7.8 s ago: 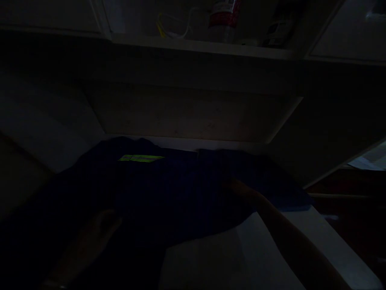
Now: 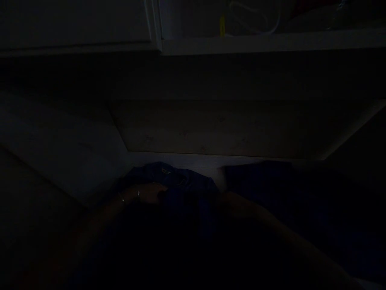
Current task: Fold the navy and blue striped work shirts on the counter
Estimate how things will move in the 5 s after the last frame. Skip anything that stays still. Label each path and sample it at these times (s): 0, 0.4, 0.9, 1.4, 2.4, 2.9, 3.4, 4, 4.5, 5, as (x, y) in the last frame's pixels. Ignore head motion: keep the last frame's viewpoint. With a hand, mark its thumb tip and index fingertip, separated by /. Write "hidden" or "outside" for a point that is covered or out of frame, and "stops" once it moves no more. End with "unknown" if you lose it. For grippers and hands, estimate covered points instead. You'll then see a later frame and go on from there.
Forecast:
navy work shirt with wide reflective stripes: (187, 240) (194, 224) (200, 233) (200, 242) (197, 237) (194, 235) (196, 231) (196, 228) (204, 236) (206, 239)
left hand: (161, 206)/(171, 201) (169, 163)/(165, 146) (143, 196)/(145, 187) (123, 208)/(127, 197) (150, 191)/(148, 183) (123, 216)/(128, 212) (128, 192)/(125, 190) (171, 186)/(169, 176) (172, 192)/(174, 187) (172, 190)/(172, 183)
right hand: (219, 208)/(214, 210) (226, 156)/(228, 147) (246, 182)/(248, 183) (303, 175)/(309, 170) (246, 195)/(239, 185) (246, 194)/(240, 184) (245, 193)/(239, 184) (248, 192)/(239, 184) (261, 180)/(262, 175) (276, 189)/(276, 192)

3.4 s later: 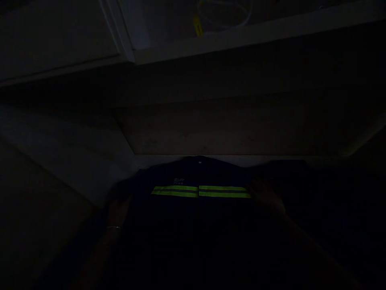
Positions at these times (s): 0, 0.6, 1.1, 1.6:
navy work shirt with wide reflective stripes: (198, 232) (199, 229) (207, 237) (208, 240)
left hand: (133, 192)/(131, 190) (173, 186)/(172, 176) (175, 192)/(177, 188) (175, 191)/(175, 183)
right hand: (252, 194)/(245, 185) (255, 193)/(245, 185) (268, 180)/(270, 175) (286, 190)/(286, 194)

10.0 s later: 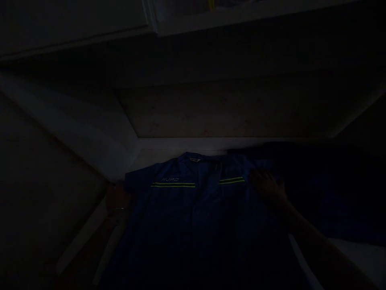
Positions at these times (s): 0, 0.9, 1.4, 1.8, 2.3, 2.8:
blue work shirt with thin stripes: (202, 222) (194, 207) (190, 206) (193, 210) (187, 216) (188, 222)
left hand: (127, 190)/(123, 180) (177, 165)/(174, 159) (176, 165)/(173, 160) (170, 163)/(168, 157) (150, 173)/(150, 167) (161, 197)/(160, 186)
right hand: (254, 180)/(249, 174) (210, 161)/(214, 154) (187, 174)/(185, 170) (183, 191)/(185, 179) (191, 182)/(190, 175) (215, 212)/(213, 197)

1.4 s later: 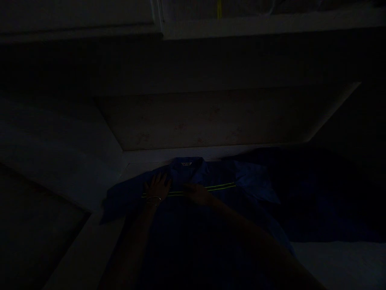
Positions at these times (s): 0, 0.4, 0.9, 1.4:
blue work shirt with thin stripes: (190, 228) (195, 233) (189, 243) (191, 250)
left hand: (170, 180)/(166, 174) (163, 179)/(160, 171) (139, 193)/(139, 185) (155, 223)/(153, 208)
right hand: (184, 191)/(181, 185) (182, 212)/(182, 196) (191, 200)/(188, 191) (221, 233)/(215, 214)

